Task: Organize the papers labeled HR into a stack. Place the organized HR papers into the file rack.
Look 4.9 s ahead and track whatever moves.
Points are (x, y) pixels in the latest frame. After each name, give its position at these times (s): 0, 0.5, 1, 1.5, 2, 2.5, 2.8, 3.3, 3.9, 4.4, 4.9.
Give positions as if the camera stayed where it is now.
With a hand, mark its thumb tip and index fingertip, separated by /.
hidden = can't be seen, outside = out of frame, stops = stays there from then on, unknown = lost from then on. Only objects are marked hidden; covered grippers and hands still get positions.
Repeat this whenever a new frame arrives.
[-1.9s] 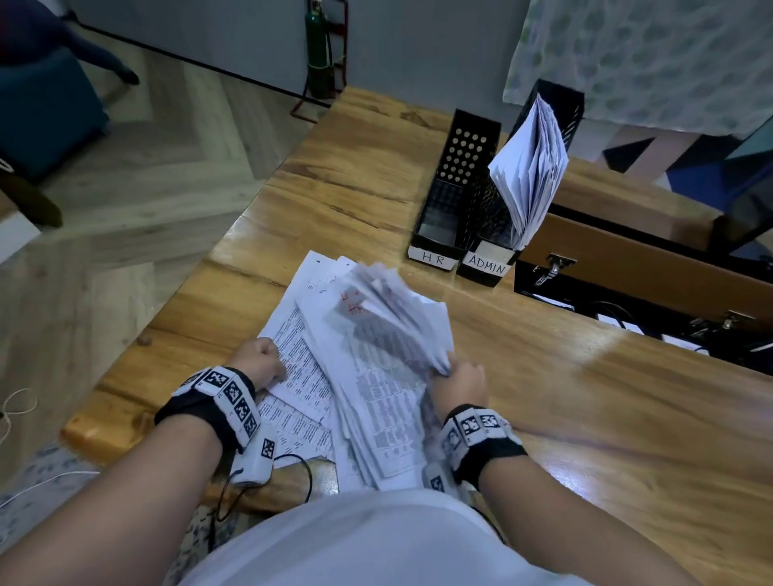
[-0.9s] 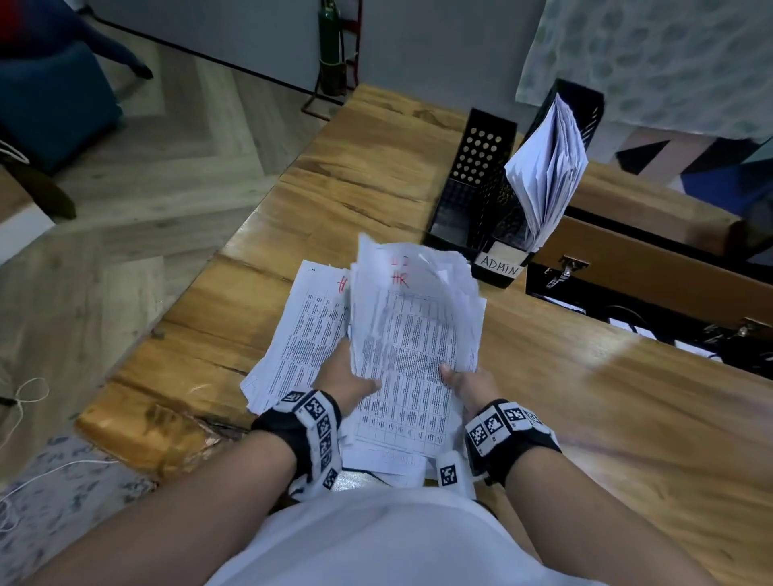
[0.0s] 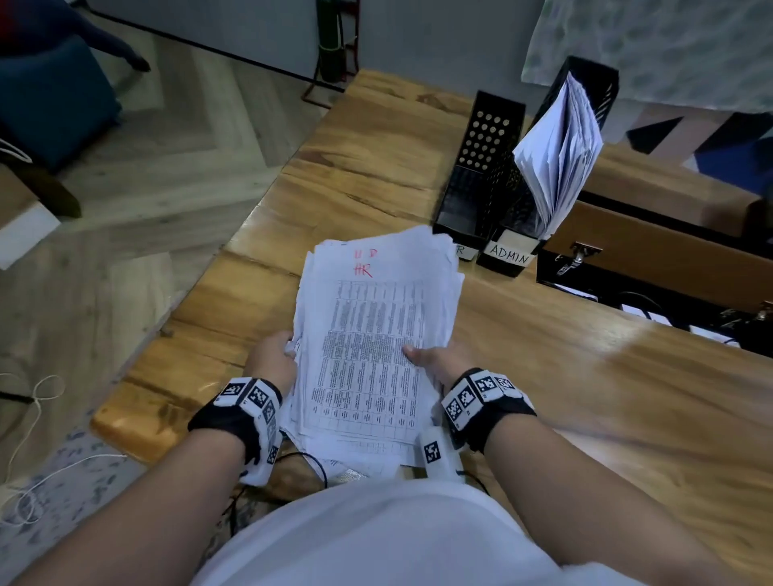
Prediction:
stack of white papers marked HR: (372, 344) (345, 336) (480, 349) (387, 363) (401, 349) (451, 314) (383, 345) (401, 323) (555, 313) (557, 320) (586, 312)
left hand: (283, 355)/(300, 343) (303, 349)/(301, 326) (325, 375)/(317, 352) (350, 381)/(349, 353) (342, 369)/(341, 362) (338, 366)/(328, 364) (339, 345)/(330, 367) (379, 355)/(344, 336) (528, 312)/(520, 273) (533, 341)/(507, 289) (556, 315)/(543, 268)
right hand: (405, 346)/(425, 354) (379, 342)/(394, 314) (496, 371)/(506, 382) (435, 360)/(441, 359) (446, 356)/(456, 340) (475, 330)/(476, 314) (430, 334)/(454, 333) (440, 347)/(457, 340) (565, 332)/(596, 308) (577, 354)/(601, 331) (621, 335)/(650, 308)

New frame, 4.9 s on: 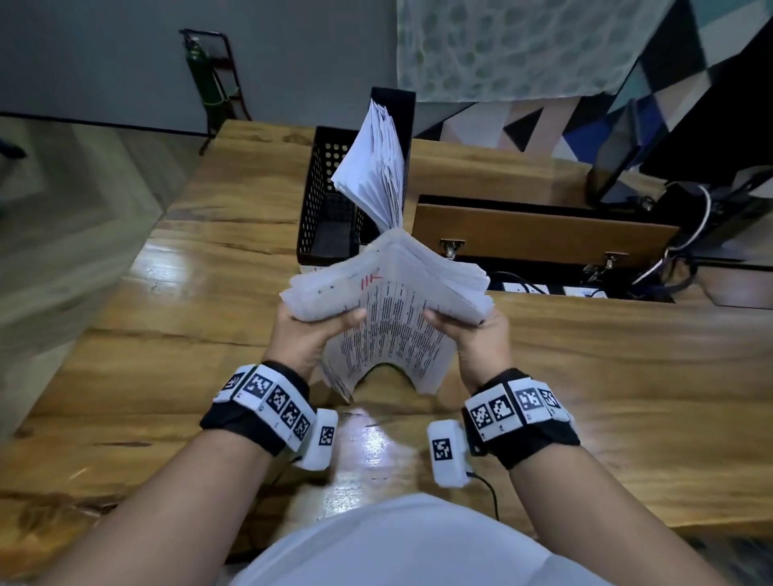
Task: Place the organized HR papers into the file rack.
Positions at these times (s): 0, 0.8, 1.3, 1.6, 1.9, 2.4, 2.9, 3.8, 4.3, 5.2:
stack of white papers marked HR: (389, 308) (383, 322) (383, 321) (387, 310) (383, 320) (389, 336) (393, 336) (323, 190) (308, 131) (326, 170)
left hand: (362, 318)/(345, 279) (349, 331)/(344, 293) (353, 324)/(349, 292) (362, 314)/(346, 275) (346, 314)/(337, 281) (356, 348)/(349, 309) (357, 352)/(343, 322) (274, 293)/(271, 270) (305, 281)/(304, 246) (296, 278)/(295, 293)
right hand: (425, 321)/(438, 291) (430, 304)/(456, 263) (424, 304)/(454, 246) (416, 322)/(428, 296) (424, 328)/(437, 292) (419, 341)/(433, 307) (421, 342)/(429, 318) (357, 220)/(340, 200) (331, 160)/(330, 136) (312, 201)/(312, 231)

